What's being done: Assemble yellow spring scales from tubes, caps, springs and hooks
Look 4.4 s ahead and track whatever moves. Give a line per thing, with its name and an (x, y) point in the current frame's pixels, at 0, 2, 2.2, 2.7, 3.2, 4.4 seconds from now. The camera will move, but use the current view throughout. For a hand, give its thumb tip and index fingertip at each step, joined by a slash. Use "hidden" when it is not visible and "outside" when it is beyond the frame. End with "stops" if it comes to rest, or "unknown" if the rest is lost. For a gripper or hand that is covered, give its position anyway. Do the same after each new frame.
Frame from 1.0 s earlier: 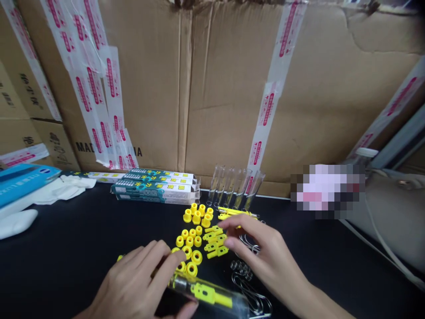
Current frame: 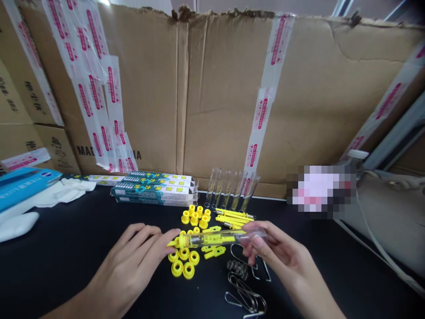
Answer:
clear plastic tube: (226, 237) (209, 256) (243, 229) (295, 200) (282, 199) (261, 192)
yellow plastic rod: (173, 243) (156, 251) (162, 238) (163, 230) (163, 230) (175, 233)
flat yellow indicator piece: (216, 238) (222, 257) (215, 231) (196, 224) (195, 223) (205, 227)
small metal spring: (195, 239) (190, 256) (188, 232) (186, 218) (187, 218) (201, 223)
left hand: (164, 249)/(178, 232) (153, 217)/(136, 257) (155, 211)/(142, 248) (155, 210)/(146, 245) (155, 211)/(148, 245) (167, 234)/(151, 256)
right hand: (251, 232)/(244, 231) (256, 262)/(242, 241) (278, 228)/(272, 211) (305, 188)/(308, 178) (266, 213)/(268, 212) (252, 207)/(253, 200)

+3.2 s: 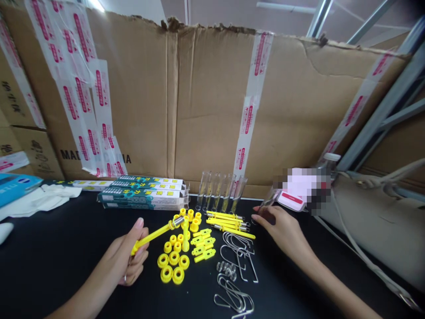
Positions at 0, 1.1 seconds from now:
clear plastic tube: (269, 200) (249, 194)
yellow plastic rod: (153, 236) (165, 238)
flat yellow indicator piece: (186, 227) (195, 230)
small metal spring: (178, 222) (191, 226)
left hand: (145, 216)/(137, 252) (156, 239)/(140, 264)
right hand: (254, 214)/(256, 213) (242, 209)/(243, 202)

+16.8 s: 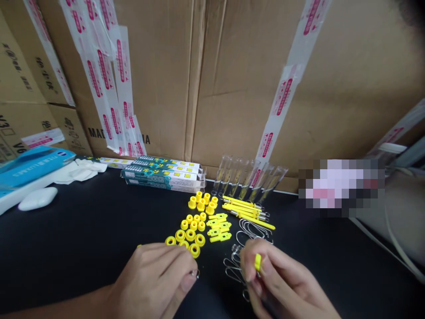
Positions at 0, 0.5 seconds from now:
left hand: (191, 276)/(194, 293) (204, 274)/(198, 283)

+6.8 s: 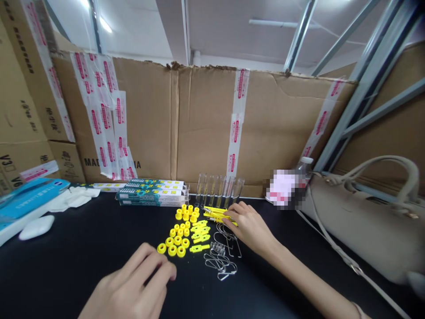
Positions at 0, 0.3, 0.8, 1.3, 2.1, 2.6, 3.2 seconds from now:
yellow plastic rod: (216, 214) (217, 215) (219, 217) (207, 222) (185, 225) (190, 233) (188, 238)
yellow ring cap: (181, 252) (181, 252) (181, 252) (181, 252) (182, 252) (213, 231) (207, 235)
right hand: (224, 218)/(225, 215) (221, 216)/(221, 210) (224, 217)/(224, 210) (216, 225)/(215, 225) (179, 263)/(181, 253) (210, 231)/(207, 227) (210, 234)/(204, 229)

